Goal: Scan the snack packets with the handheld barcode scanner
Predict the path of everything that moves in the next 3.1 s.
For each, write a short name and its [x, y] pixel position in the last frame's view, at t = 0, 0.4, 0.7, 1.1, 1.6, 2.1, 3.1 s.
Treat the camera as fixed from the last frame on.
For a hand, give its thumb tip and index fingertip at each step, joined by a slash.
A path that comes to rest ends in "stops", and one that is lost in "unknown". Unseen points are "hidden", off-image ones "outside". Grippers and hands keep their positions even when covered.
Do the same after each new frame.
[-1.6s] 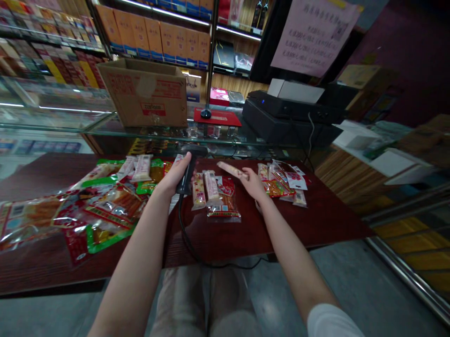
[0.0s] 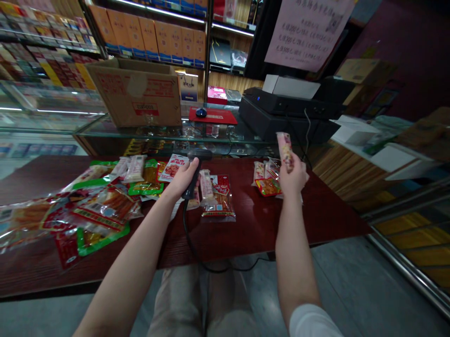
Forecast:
black handheld barcode scanner: [195, 168] [187, 174] [187, 175] [185, 174] [178, 171] [187, 172] [208, 173]
pale nougat bar packet: [285, 150] [289, 166] stops
pale nougat bar packet: [206, 185] [206, 185] [206, 185] [206, 185] [204, 185] [214, 183] [242, 162]
left hand: [201, 157]/[198, 170] [195, 159]/[193, 170] [195, 159]/[193, 171] [193, 158]/[192, 171] [185, 152]/[185, 165] unknown
right hand: [282, 164]/[287, 154] [288, 170]/[296, 164] [287, 169]/[297, 165] [285, 168]/[295, 162] [204, 194]/[206, 177] [214, 194]/[219, 177] [254, 172]/[250, 161]

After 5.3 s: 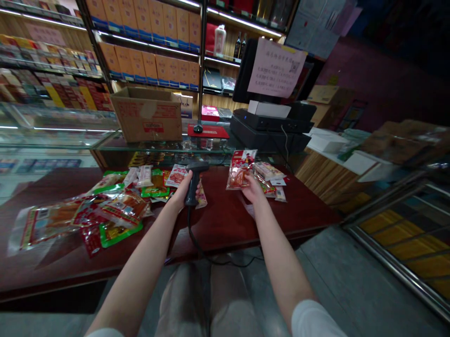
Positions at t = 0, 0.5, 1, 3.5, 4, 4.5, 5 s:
black handheld barcode scanner: [194, 179] [201, 184] [197, 181] hidden [190, 179] [205, 187] [208, 187]
pale nougat bar packet: [201, 195] [201, 195] [201, 195] [199, 193] [234, 172] [241, 175] [241, 175]
red and clear spicy strip packet: [240, 169] [244, 170] [263, 178] [270, 171] stops
left hand: [194, 168]/[200, 180] [201, 174]/[209, 183] [195, 171]/[204, 181] unknown
right hand: [241, 176]/[239, 174] [245, 176]/[243, 174] [254, 177]/[251, 176] [199, 197]/[206, 185] [233, 181]/[232, 176] [240, 180]/[238, 174] [239, 183]/[239, 175]

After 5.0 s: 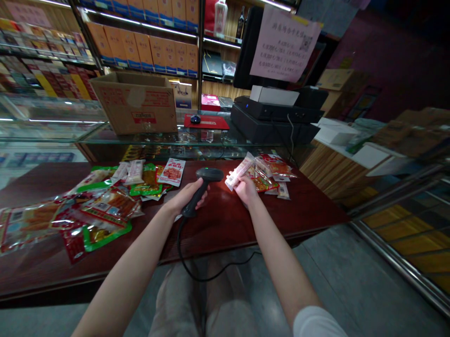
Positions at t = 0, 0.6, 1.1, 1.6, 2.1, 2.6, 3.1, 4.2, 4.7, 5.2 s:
black handheld barcode scanner: [202, 185] [159, 163] [107, 156] [140, 163] [169, 168] [175, 161] [194, 183] [207, 181] [196, 174] [191, 176]
pale nougat bar packet: [240, 171] [273, 144] [271, 161] [276, 161] [276, 161] [276, 161] [276, 161] [276, 161] [276, 161] [280, 166]
white and red snack packet: [172, 171] [172, 171] [172, 171] [176, 168] [206, 172] [220, 171] [225, 167] hidden [260, 144] [270, 162]
large clear spicy strip packet: [30, 223] [30, 223] [56, 220] [80, 218] [103, 215] [103, 211] stops
left hand: [204, 179]/[209, 190] [174, 162]/[168, 168] [116, 157]/[121, 159] unknown
right hand: [238, 179]/[238, 171] [267, 157]/[275, 146] [271, 160]/[279, 152] [173, 181]/[176, 169] [202, 187]/[206, 183] [223, 173]/[223, 173] [228, 171]/[228, 166] unknown

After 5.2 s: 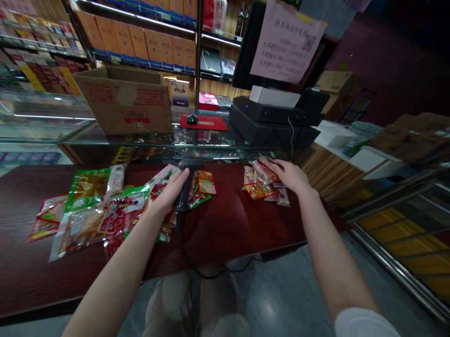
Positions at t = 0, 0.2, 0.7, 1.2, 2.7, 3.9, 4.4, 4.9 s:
pale nougat bar packet: [281, 173] [282, 175] [285, 180] [309, 204] stops
red and clear spicy strip packet: hidden hidden [279, 178] [295, 191] stops
white and red snack packet: [271, 168] [270, 167] [274, 172] [278, 177] [278, 177] [278, 177] [278, 177] hidden
small orange-red snack packet: [205, 183] [205, 183] [205, 183] [205, 183] [234, 163] [235, 163] [233, 164] [269, 163]
left hand: [192, 168]/[192, 183] [192, 167]/[191, 180] [193, 168]/[190, 181] [185, 164]/[188, 174] [189, 167]/[193, 178] [196, 173]/[198, 186] [197, 174]/[197, 188] [188, 167]/[189, 183]
right hand: [273, 165]/[273, 161] [276, 172]/[277, 164] [287, 185]/[290, 176] [246, 182]/[245, 175] [236, 169]/[236, 163] [235, 170]/[245, 154] [234, 171]/[254, 154] [275, 164]/[275, 156]

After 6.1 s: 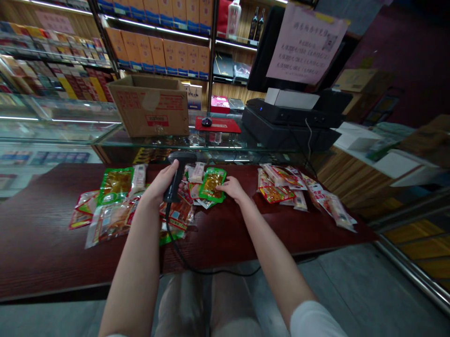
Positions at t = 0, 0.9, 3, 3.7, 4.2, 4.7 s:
black handheld barcode scanner: [176, 176] [208, 183] [183, 178] [175, 174] [176, 173] [203, 180]
green-edged snack packet: [212, 184] [286, 179] [292, 179] [312, 184] stops
pale nougat bar packet: [198, 172] [198, 172] [198, 172] [198, 171] [222, 170] [243, 171]
left hand: [183, 158]/[185, 168] [217, 173]/[213, 188] [188, 163]/[190, 172] [178, 157]/[179, 168] [181, 156]/[182, 169] [209, 169]/[207, 186]
right hand: [215, 185]/[223, 181] [274, 172]/[269, 171] [292, 170]/[294, 171] [192, 178]/[207, 173] [231, 179]/[231, 171] [254, 182]/[251, 172]

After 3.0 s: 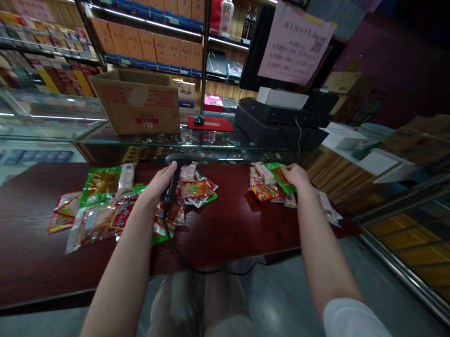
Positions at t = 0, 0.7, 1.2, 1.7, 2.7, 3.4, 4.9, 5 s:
black handheld barcode scanner: [173, 177] [164, 174] [165, 172] [193, 179] [185, 178] [182, 170] [196, 176] [197, 176]
green-edged snack packet: [281, 177] [297, 181] stops
pale nougat bar packet: [189, 171] [189, 171] [213, 169] [234, 169] [268, 156] [279, 171] stops
small orange-red snack packet: [196, 189] [196, 189] [196, 189] [196, 189] [196, 189] [196, 189] [250, 161] [249, 162]
left hand: [178, 162]/[180, 172] [168, 156]/[169, 168] [170, 155]/[171, 168] [199, 168]/[198, 185] [191, 162]/[192, 179] [189, 151]/[191, 165] [202, 168]/[202, 180] [203, 168]/[202, 181]
right hand: [282, 169]/[284, 169] [183, 178]/[199, 172] [223, 178]/[223, 169] [246, 181]/[242, 170] [273, 171]/[277, 159] [222, 184]/[223, 173] [247, 167]/[252, 163] [246, 167]/[251, 162]

